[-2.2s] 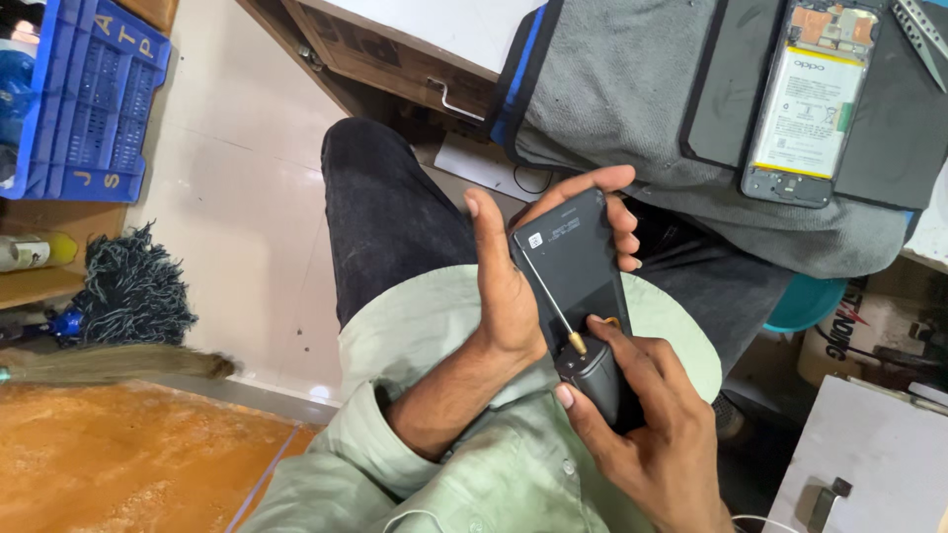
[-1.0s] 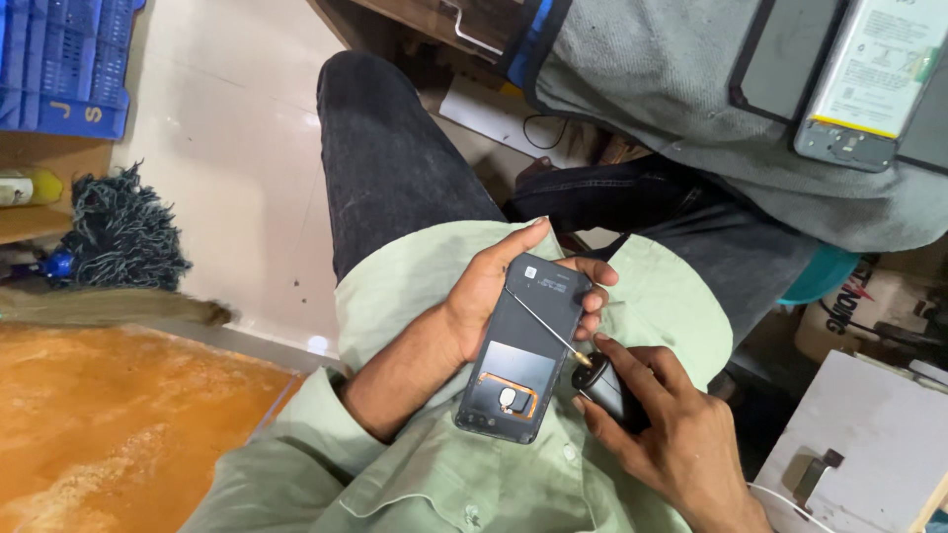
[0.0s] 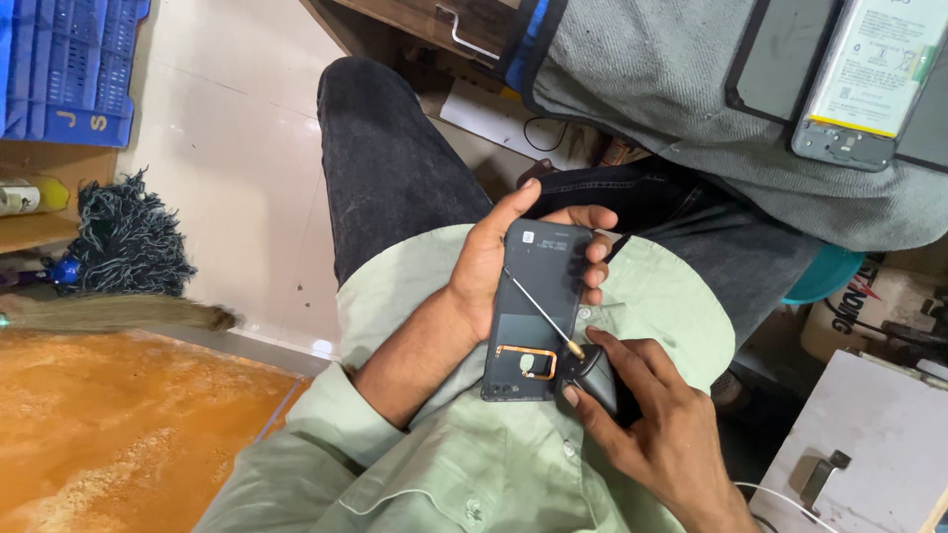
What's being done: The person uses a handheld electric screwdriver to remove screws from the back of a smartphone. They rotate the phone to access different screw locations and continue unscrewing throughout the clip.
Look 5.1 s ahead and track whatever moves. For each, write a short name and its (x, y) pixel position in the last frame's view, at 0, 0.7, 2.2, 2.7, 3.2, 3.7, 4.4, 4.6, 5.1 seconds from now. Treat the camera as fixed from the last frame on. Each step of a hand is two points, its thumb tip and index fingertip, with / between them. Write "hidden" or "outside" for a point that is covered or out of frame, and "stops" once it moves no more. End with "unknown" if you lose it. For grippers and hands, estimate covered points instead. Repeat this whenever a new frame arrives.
black phone back cover: (536, 311) (546, 305) (532, 302) (533, 317) (505, 328) (512, 341) stops
black electric screwdriver: (598, 383) (639, 357) (616, 397) (594, 413) (602, 392) (596, 370) (594, 382) stops
left hand: (531, 179)/(609, 221) (557, 219)/(593, 245) (556, 232)/(570, 239) (479, 196)/(497, 194) (510, 187)/(568, 252) (548, 230)/(534, 286) (546, 229)/(535, 283) stops
right hand: (571, 399)/(592, 327) (602, 360)/(632, 295) (600, 387)/(593, 337) (585, 420)/(572, 356) (588, 416)/(589, 355) (576, 381)/(598, 339) (574, 398)/(592, 341) (580, 391)/(600, 337) (574, 398)/(591, 340)

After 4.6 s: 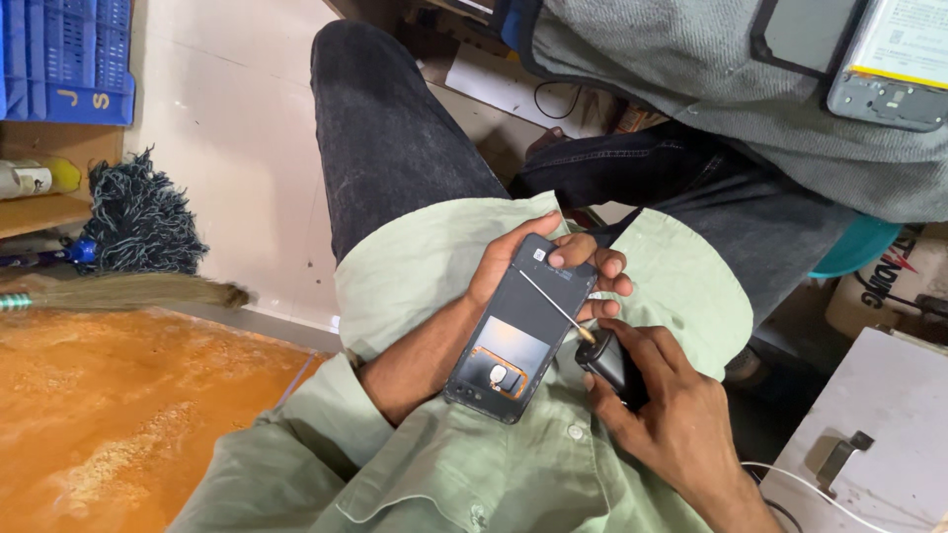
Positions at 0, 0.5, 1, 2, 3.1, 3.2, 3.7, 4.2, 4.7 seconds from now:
right hand: (591, 383)/(614, 325) (585, 390)/(604, 329) (584, 392)/(602, 323) (583, 401)/(596, 334) (584, 383)/(607, 323) stops

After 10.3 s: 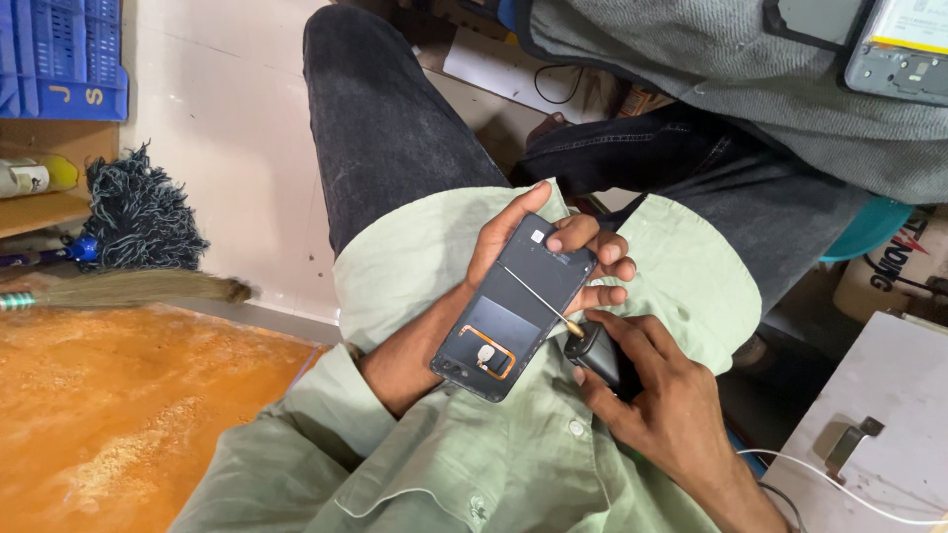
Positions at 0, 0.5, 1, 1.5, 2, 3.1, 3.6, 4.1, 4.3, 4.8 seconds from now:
black phone back cover: (514, 306) (514, 307) (513, 306) (512, 305) (512, 302) (512, 303) (513, 304) (515, 256) (501, 235) (686, 147)
black electric screwdriver: (601, 358) (600, 358) (599, 360) (598, 362) (596, 361) (596, 361) (597, 362) (613, 373) (616, 372) (603, 476)
left hand: (547, 179)/(534, 255) (547, 180)/(535, 256) (544, 179)/(533, 254) (544, 179)/(533, 253) (542, 176)/(532, 251) (541, 177)/(531, 252) (543, 177)/(532, 252) (533, 106)/(535, 188) (483, 91)/(499, 152) outside/(634, 39)
right hand: (583, 379)/(598, 314) (582, 378)/(596, 315) (580, 379)/(596, 314) (578, 382)/(592, 318) (579, 381)/(589, 316) (577, 380)/(589, 316) (578, 381)/(591, 315) (593, 394)/(594, 327) (587, 390)/(596, 326) (530, 497)/(557, 436)

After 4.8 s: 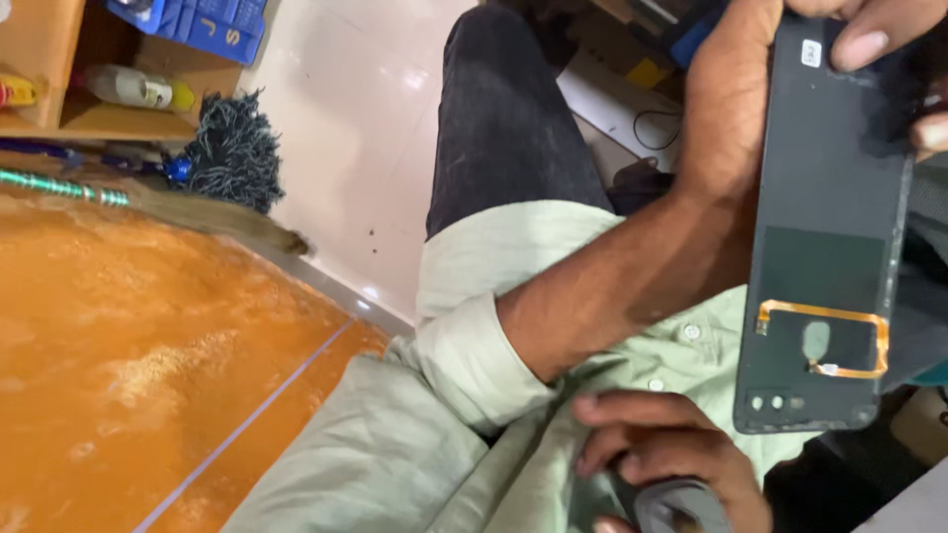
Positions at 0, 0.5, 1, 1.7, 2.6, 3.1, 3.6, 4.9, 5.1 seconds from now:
black phone back cover: (829, 215) (774, 239) (759, 247) (631, 225) stops
black electric screwdriver: (674, 506) (765, 470) (883, 329) (685, 386) (674, 385) (675, 382) stops
left hand: (788, 46)/(800, 110) (691, 233)/(702, 66) (719, 276)/(751, 250) (610, 254)/(640, 244) (606, 251)/(639, 243) (604, 256)/(636, 246) stops
right hand: (593, 508)/(634, 457) (794, 466)/(768, 383) (815, 307)/(854, 279) (665, 393)/(687, 342) (653, 393)/(675, 343) (653, 385)/(677, 340) stops

